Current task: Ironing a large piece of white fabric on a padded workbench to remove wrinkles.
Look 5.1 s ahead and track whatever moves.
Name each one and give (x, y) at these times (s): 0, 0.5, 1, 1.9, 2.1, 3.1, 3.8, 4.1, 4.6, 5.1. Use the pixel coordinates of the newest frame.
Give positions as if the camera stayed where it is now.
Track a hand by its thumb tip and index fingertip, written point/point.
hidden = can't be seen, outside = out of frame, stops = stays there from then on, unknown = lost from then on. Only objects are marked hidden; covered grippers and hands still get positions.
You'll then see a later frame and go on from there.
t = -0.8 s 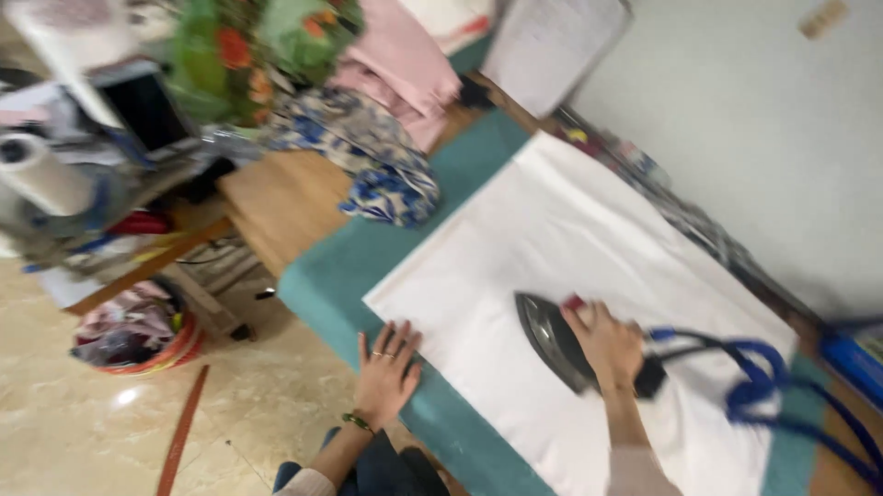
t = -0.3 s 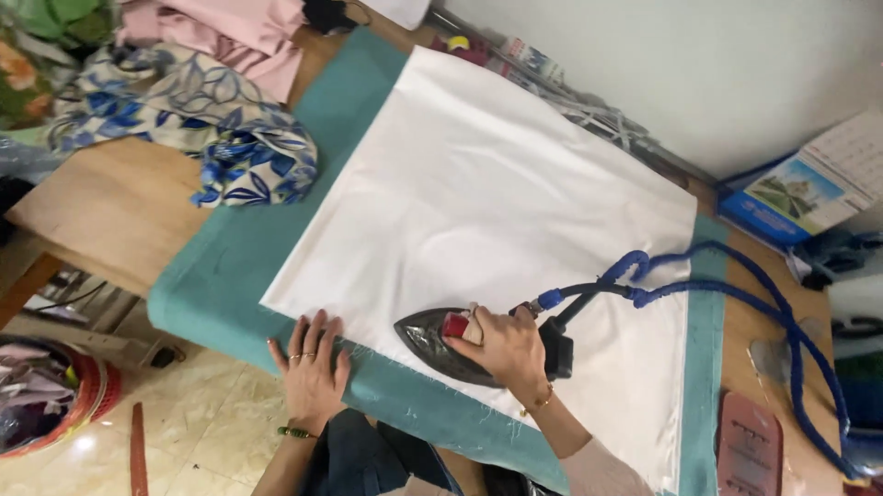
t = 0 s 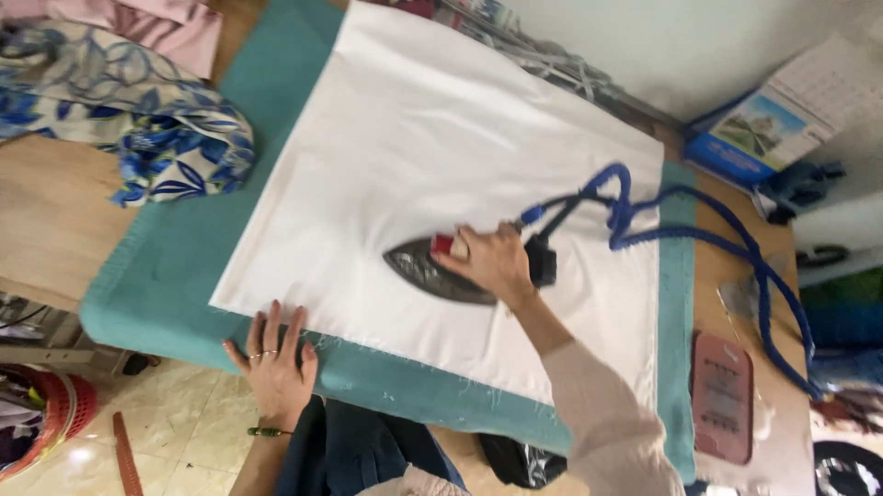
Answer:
dark steam iron with red button and blue hose: (466, 267) (496, 347) (494, 260) (438, 283) (421, 267) (384, 275) (364, 311) (362, 311) (335, 294) (329, 297)
left hand: (309, 340)/(302, 309) (359, 332)/(333, 295) (363, 324)/(343, 298) (293, 311)/(254, 295) (273, 316)/(233, 299) (243, 331)/(230, 300) (247, 417)/(230, 401) (254, 421)/(242, 404) (275, 415)/(263, 397) (279, 416)/(269, 398)
right hand: (434, 257)/(464, 236) (464, 344)/(492, 319) (461, 242)/(492, 224) (400, 277)/(426, 244) (380, 262)/(412, 241) (345, 270)/(376, 246) (321, 305)/(359, 276) (317, 305)/(360, 284) (289, 291)/(317, 255) (281, 292)/(318, 263)

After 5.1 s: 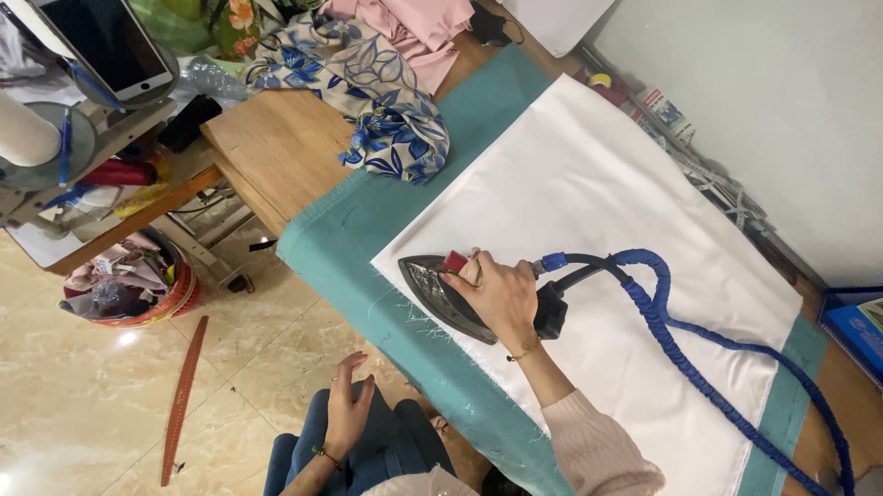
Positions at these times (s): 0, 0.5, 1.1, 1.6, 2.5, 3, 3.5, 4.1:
dark steam iron with red button and blue hose: (476, 296) (466, 294) (468, 296) (545, 395) (749, 441) (755, 405) outside outside
left hand: (370, 377)/(368, 358) (381, 381)/(380, 360) (375, 384)/(373, 366) (460, 403)/(462, 377) (581, 472)/(606, 439) (554, 459)/(557, 440) (574, 473)/(605, 441) (575, 467)/(580, 458)
right hand: (443, 276)/(478, 266) (434, 276)/(461, 257) (434, 282)/(463, 257) (510, 386)/(544, 361) (739, 415)/(764, 418) (743, 381)/(769, 380) outside outside/(691, 486)

